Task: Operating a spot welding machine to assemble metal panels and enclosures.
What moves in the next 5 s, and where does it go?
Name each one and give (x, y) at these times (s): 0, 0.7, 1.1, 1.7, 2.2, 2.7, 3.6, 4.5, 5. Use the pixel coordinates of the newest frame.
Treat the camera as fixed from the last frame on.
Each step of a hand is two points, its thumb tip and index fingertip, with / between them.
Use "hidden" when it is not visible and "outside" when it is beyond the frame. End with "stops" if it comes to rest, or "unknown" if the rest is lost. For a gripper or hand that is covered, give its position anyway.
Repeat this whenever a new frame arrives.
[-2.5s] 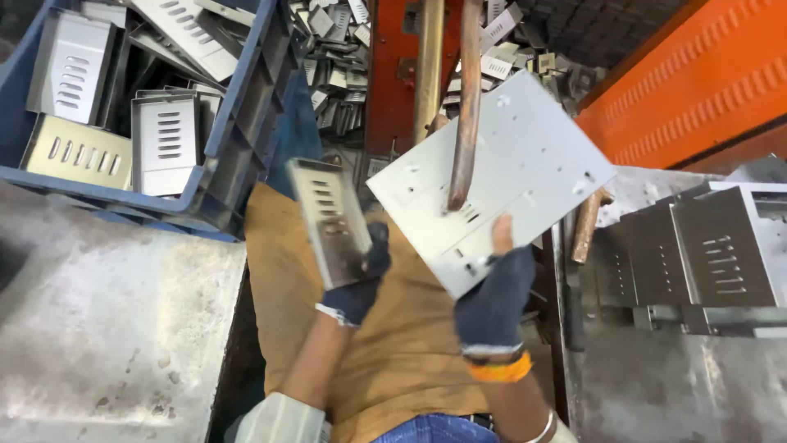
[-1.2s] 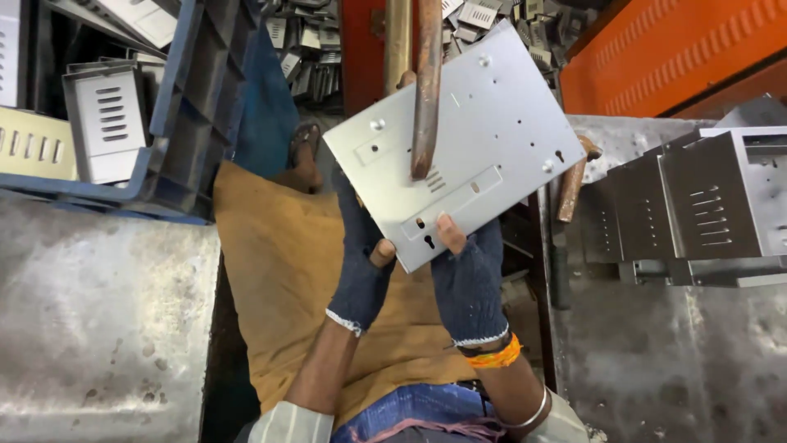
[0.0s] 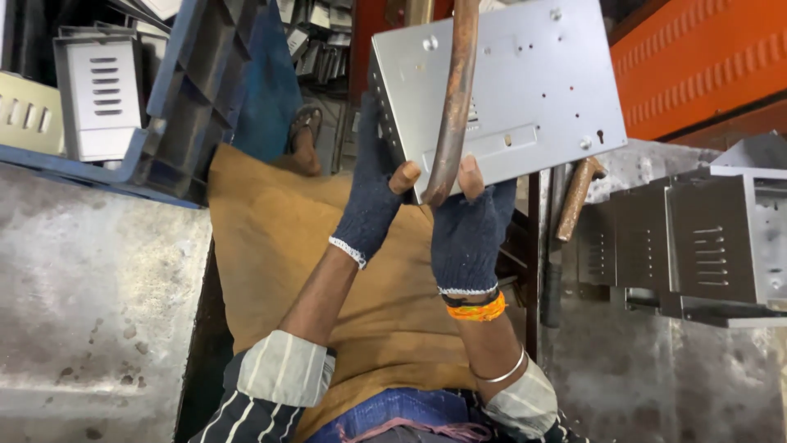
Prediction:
perforated sheet-metal chassis: (498, 96) (487, 153) (502, 122) (508, 118) (499, 87) (497, 90) (426, 98) (479, 214) (543, 185)
louvered metal end panel: (384, 117) (412, 237) (451, 226) (458, 236) (486, 210) hidden hidden (408, 182) (416, 183)
left hand: (417, 170)/(372, 96) (360, 187)/(377, 149) (389, 183)/(408, 149) (392, 198)/(407, 172) (454, 207)/(408, 140) (434, 215)/(398, 151) (332, 202)/(325, 163) (431, 197)/(412, 123) (431, 224)/(418, 119)
right hand: (468, 165)/(496, 128) (522, 224)/(522, 201) (522, 170)/(527, 141) (519, 179)/(535, 141) (536, 135)/(533, 92) (531, 140)/(527, 97) (479, 158)/(479, 116) (476, 156)/(488, 194) (477, 172)/(501, 203)

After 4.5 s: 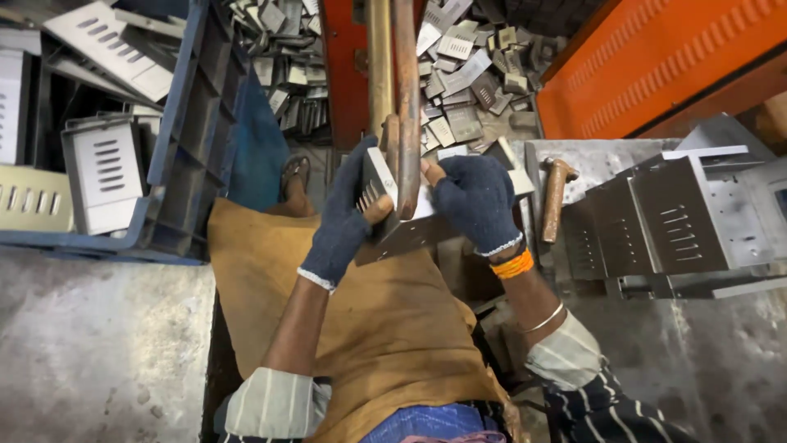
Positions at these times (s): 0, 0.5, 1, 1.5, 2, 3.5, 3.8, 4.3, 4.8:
perforated sheet-metal chassis: (437, 209) (480, 174) (474, 163) (453, 237) (380, 277) (348, 262) (354, 257) (361, 253) (386, 280)
louvered metal end panel: (373, 191) (377, 189) (375, 174) (365, 259) (377, 276) (345, 259) (352, 253) (358, 249) (384, 277)
copper-colored hammer: (555, 199) (555, 199) (555, 199) (555, 199) (555, 199) (489, 291) (506, 371) (497, 332) (538, 258)
left hand: (392, 199)/(369, 143) (394, 220)/(374, 139) (388, 200)/(369, 130) (290, 231)/(317, 199) (305, 271)/(317, 281) (301, 309)/(305, 329) (294, 315)/(300, 332) (308, 280)/(317, 295) (311, 273)/(323, 287)
right hand: (425, 161)/(443, 192) (424, 171)/(450, 194) (422, 163)/(444, 182) (427, 227)/(447, 250) (461, 256)/(447, 246) (473, 285)/(476, 266) (472, 348)/(477, 322) (464, 330)/(482, 310) (523, 230)/(539, 218)

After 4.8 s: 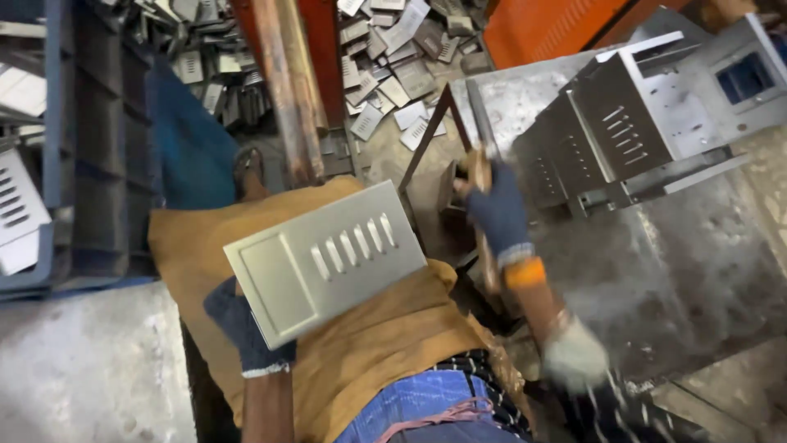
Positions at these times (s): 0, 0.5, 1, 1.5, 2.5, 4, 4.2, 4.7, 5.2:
perforated sheet-metal chassis: (330, 265) (250, 231) (183, 168) (187, 170) (184, 185) (449, 204) stops
louvered metal end panel: (326, 262) (357, 235) (333, 173) (337, 168) (330, 171) (525, 154) stops
copper-colored hammer: (482, 209) (482, 112) (477, 133) stops
stack of nested metal chassis: hidden hidden hidden outside outside outside outside outside (60, 408)
left hand: (243, 274)/(260, 286) (271, 208)/(259, 238) (264, 140)/(247, 160) (270, 149)/(250, 159) (258, 170)/(243, 175) (376, 250)/(368, 253) (196, 318)/(170, 272) outside (74, 366)/outside
right hand: (463, 182)/(478, 167) (465, 147)/(482, 124) (318, 204)/(336, 129) (341, 200)/(332, 133) (351, 156)/(335, 130) (395, 213)/(397, 212) (280, 297)/(300, 287) (269, 289)/(282, 282) (214, 340)/(214, 321)

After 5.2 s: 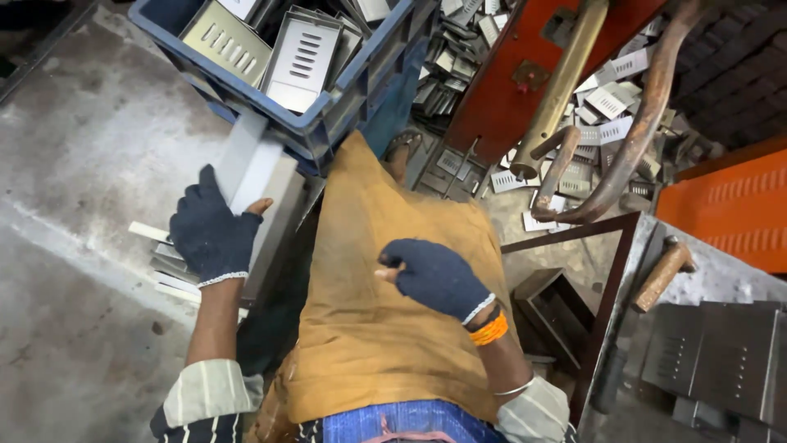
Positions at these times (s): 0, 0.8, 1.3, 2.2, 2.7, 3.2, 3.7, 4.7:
perforated sheet-metal chassis: (228, 178) (201, 208) (433, 191) (785, 173) (662, 195) (633, 184) (636, 199) (698, 142)
louvered metal end panel: (301, 64) (301, 64) (314, 57) outside (417, 186) (472, 225) (473, 221) (493, 162)
stack of nested metal chassis: (252, 228) (236, 228) stops
left hand: (268, 205)/(200, 169) (239, 243)/(204, 196) (294, 71)/(302, 41) (290, 3)/(273, 3) (432, 191)/(465, 207) (463, 197)/(482, 224) (472, 187)/(497, 203) (543, 215)/(500, 154)
right hand: (381, 274)/(386, 259) (297, 254)/(290, 191) (447, 261)/(464, 257) (763, 280)/(771, 252) (632, 243)/(623, 219) (570, 258)/(580, 235) (566, 264)/(579, 239) (604, 214)/(599, 190)

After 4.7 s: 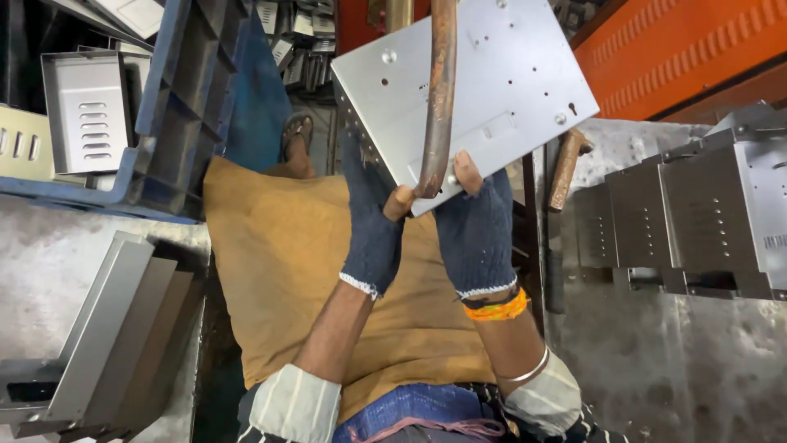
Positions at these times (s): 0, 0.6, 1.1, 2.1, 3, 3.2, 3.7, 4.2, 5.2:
perforated sheet-metal chassis: (465, 96) (474, 91) (482, 91) (510, 118) (489, 77) (485, 91) (440, 99) (405, 84) (500, 91)
louvered metal end panel: (359, 135) (367, 128) (370, 138) (462, 225) (490, 203) (482, 210) (439, 217) (455, 212) (482, 204)
left hand: (409, 189)/(352, 132) (409, 185)/(357, 121) (397, 180)/(361, 141) (401, 182)/(415, 157) (454, 211)/(421, 155) (444, 209)/(415, 157) (382, 208)/(354, 157) (336, 208)/(314, 161) (467, 241)/(409, 155)
right hand: (466, 159)/(458, 130) (471, 150)/(464, 125) (477, 165)/(480, 125) (521, 164)/(557, 124) (540, 105)/(525, 81) (535, 109)/(522, 92) (496, 122)/(483, 94) (467, 128)/(455, 90) (559, 122)/(542, 100)

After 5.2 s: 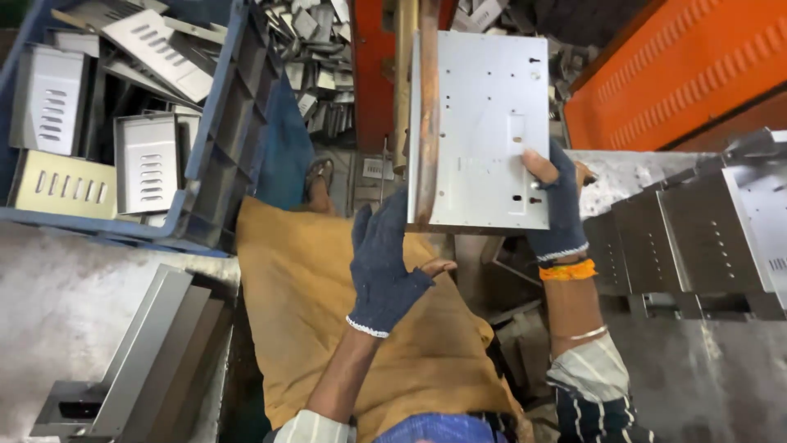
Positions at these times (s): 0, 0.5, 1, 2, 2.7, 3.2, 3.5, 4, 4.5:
perforated sheet-metal chassis: (480, 130) (444, 195) (490, 191) (488, 183) (414, 285) (335, 201) (329, 189) (331, 184) (339, 181)
louvered metal end panel: (473, 230) (381, 227) (392, 198) (391, 184) (410, 288) (449, 215) (446, 203) (452, 197) (442, 204)
left hand: (457, 262)/(400, 188) (386, 230)/(327, 207) (405, 221)/(376, 152) (405, 216)/(385, 144) (322, 285)/(343, 269) (413, 189)/(377, 202) (406, 182)/(363, 195) (406, 180)/(373, 191) (406, 182)/(375, 190)
right hand: (532, 154)/(519, 136) (465, 231)/(498, 200) (443, 169)/(468, 197) (444, 189)/(462, 194) (483, 278)/(482, 269) (445, 246)/(465, 185) (433, 237)/(458, 170) (435, 231)/(451, 175) (466, 204)/(457, 173)

